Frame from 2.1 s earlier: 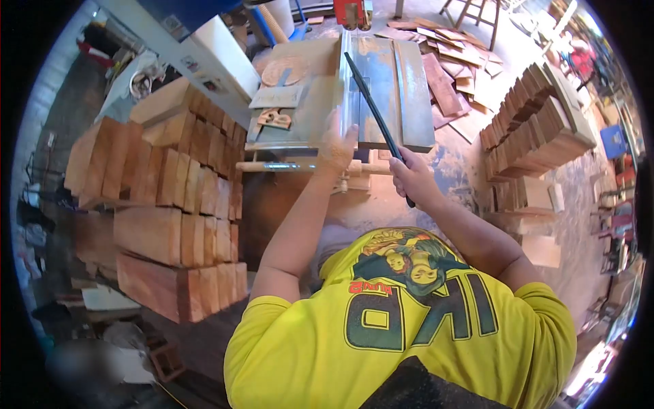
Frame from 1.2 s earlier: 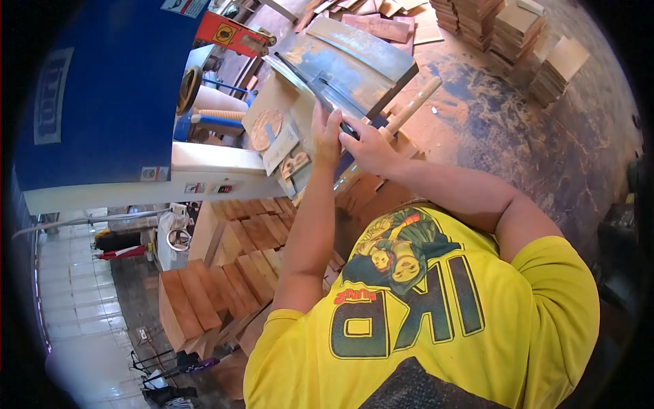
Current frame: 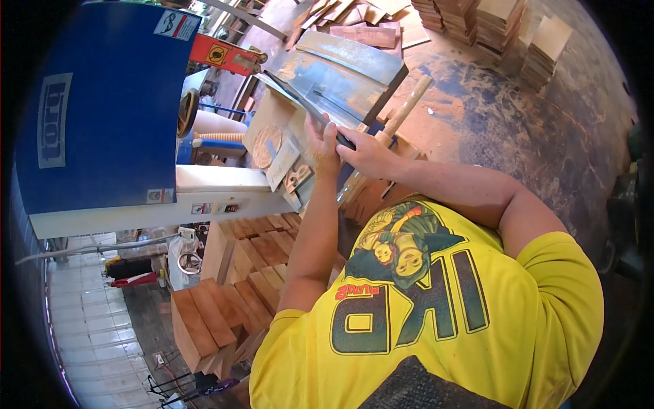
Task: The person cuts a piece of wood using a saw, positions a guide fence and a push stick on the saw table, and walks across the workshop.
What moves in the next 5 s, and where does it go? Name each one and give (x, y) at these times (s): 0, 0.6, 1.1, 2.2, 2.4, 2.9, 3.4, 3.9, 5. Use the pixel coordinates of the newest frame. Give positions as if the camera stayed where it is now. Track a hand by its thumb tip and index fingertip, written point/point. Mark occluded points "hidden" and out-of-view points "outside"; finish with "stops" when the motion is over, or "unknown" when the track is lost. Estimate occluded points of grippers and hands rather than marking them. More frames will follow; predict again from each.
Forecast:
aluminium saw guide fence: (293, 100) (291, 102) (292, 105) (295, 101) (295, 101) (295, 103) (294, 103) (294, 103) (312, 112)
left hand: (331, 124)/(313, 108) (330, 124)/(310, 107) (328, 126)/(311, 110) (335, 117)/(325, 104) (335, 118)/(322, 104) (333, 121)/(319, 106) (335, 121)/(320, 105) (336, 119)/(320, 102) (333, 144)/(316, 127)
right hand: (340, 146)/(335, 133) (339, 147)/(332, 127) (338, 149)/(334, 133) (342, 141)/(338, 127) (341, 142)/(337, 126) (343, 145)/(337, 127) (343, 145)/(338, 125) (343, 143)/(339, 125) (359, 164)/(355, 138)

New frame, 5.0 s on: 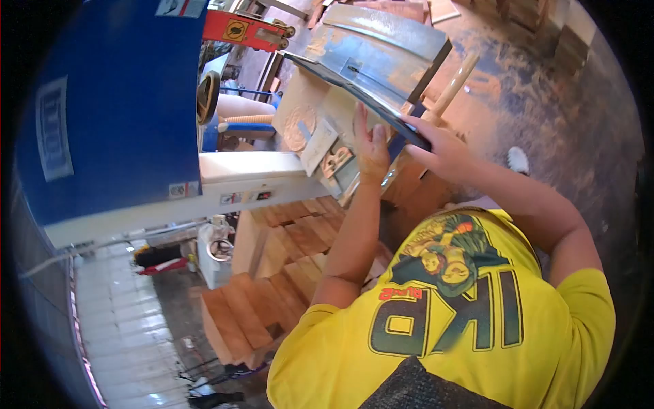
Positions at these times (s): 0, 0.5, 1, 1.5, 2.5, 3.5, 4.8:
black plastic push stick: (360, 95) (445, 64) (422, 40) (405, 22) (405, 29) hidden (396, 30)
aluminium saw guide fence: (345, 92) (345, 92) (345, 92) (353, 91) (359, 94) (352, 96) (350, 92)
left hand: (381, 127)/(358, 106) (417, 189)/(418, 170) (411, 162)/(398, 141) (413, 158)/(398, 146) (419, 160)/(400, 149) (414, 164)/(401, 156) (405, 151)/(394, 149)
right hand: (414, 151)/(407, 120) (455, 104)/(459, 82) (436, 71)/(435, 50) (436, 76)/(433, 50) (436, 79)/(433, 51) (571, 317)/(572, 312) (450, 69)/(447, 58)

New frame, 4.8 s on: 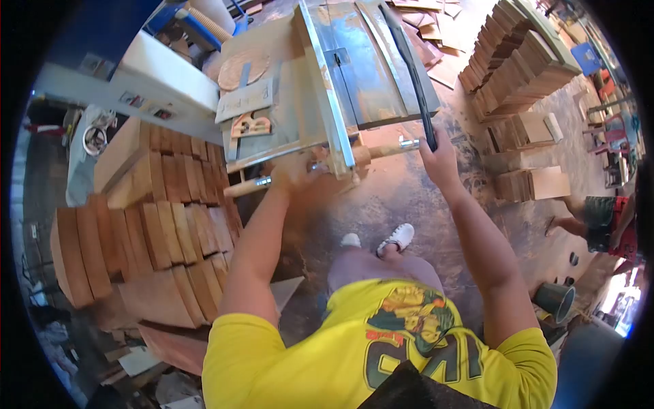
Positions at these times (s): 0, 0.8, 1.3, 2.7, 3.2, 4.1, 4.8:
black plastic push stick: (415, 74) (406, 66) (406, 66) (350, 89) (350, 98) (432, 269) (499, 305)
left hand: (324, 166)/(314, 156) (323, 169)/(314, 159) (326, 169)/(314, 160) (328, 168)/(315, 160) (328, 169)/(314, 161) (327, 169)/(308, 167) (383, 227)/(372, 212)
right hand: (422, 139)/(428, 129) (404, 125)/(418, 111) (404, 125)/(417, 112) (365, 148)/(360, 142) (362, 149)/(354, 145) (422, 311)/(432, 303) (490, 316)/(490, 319)

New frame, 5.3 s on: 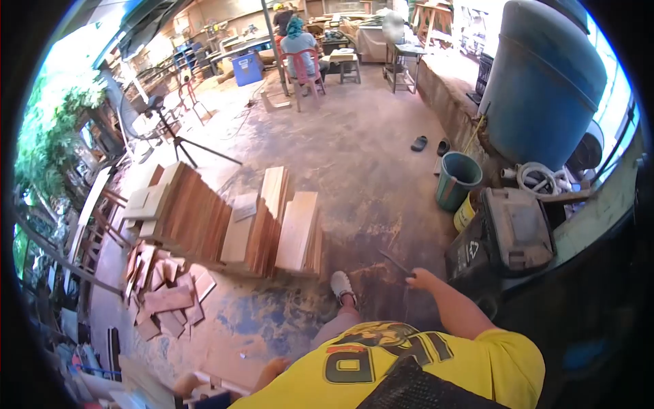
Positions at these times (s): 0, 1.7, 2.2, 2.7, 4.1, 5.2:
black plastic push stick: (396, 265) (344, 94) (290, 84) (262, 78) (243, 64) (231, 101)
left hand: (292, 350)/(289, 350) (272, 90)/(270, 92) (249, 126)/(247, 133) (215, 99)/(214, 103) (224, 69)/(225, 69) (272, 84)/(276, 87)
right hand: (407, 282)/(412, 278) (349, 97)/(354, 99) (296, 84)/(297, 85) (268, 76)/(271, 77) (239, 65)/(240, 66) (229, 99)/(228, 100)

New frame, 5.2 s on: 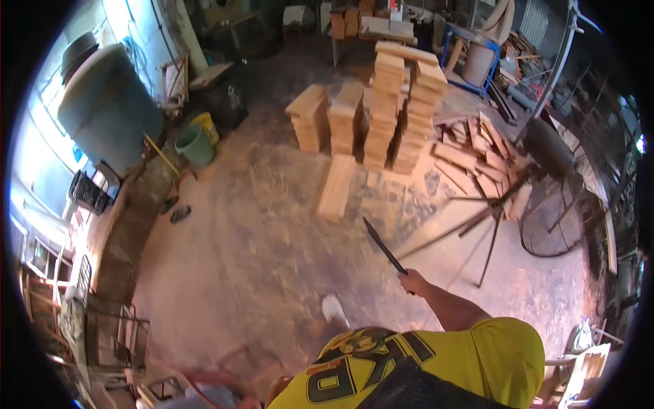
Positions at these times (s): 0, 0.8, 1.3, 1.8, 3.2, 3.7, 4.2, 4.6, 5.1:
black plastic push stick: (385, 248) (315, 123) (304, 74) (318, 60) (368, 15) stops
left hand: (293, 377)/(289, 376) (235, 199)/(234, 201) (226, 79)/(226, 79) (237, 79)/(236, 81) (359, 22)/(363, 21) (365, 27)/(370, 28) stops
right hand: (397, 273)/(402, 280) (328, 132)/(333, 137) (306, 84)/(309, 88) (315, 61)/(317, 65) (356, 17)/(356, 19) (362, 13)/(362, 16) stops

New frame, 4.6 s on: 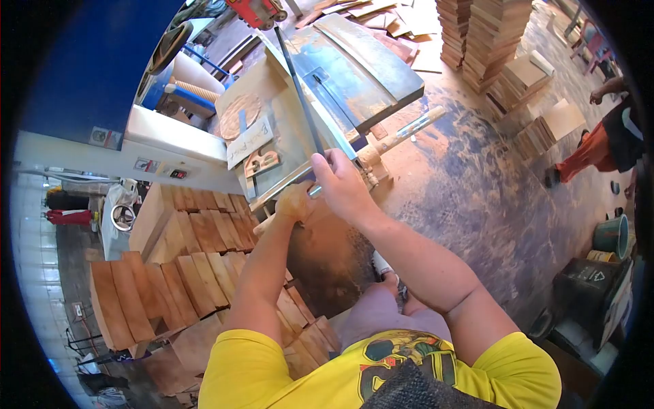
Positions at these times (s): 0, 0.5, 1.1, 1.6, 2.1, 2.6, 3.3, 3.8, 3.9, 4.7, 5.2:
black plastic push stick: (300, 96) (301, 105) (309, 101) (318, 97) (320, 97) (315, 97) (378, 184) (376, 163) (375, 160) (352, 146) (329, 159)
right hand: (315, 157)/(318, 163) (316, 167)/(318, 173) (318, 157)/(326, 162) (327, 160)/(334, 166) (334, 158)/(342, 165) (329, 157)/(336, 163) (402, 262)/(406, 252) (404, 249)/(407, 244) (403, 244)/(404, 239) (390, 227)/(389, 226) (377, 233)/(377, 227)

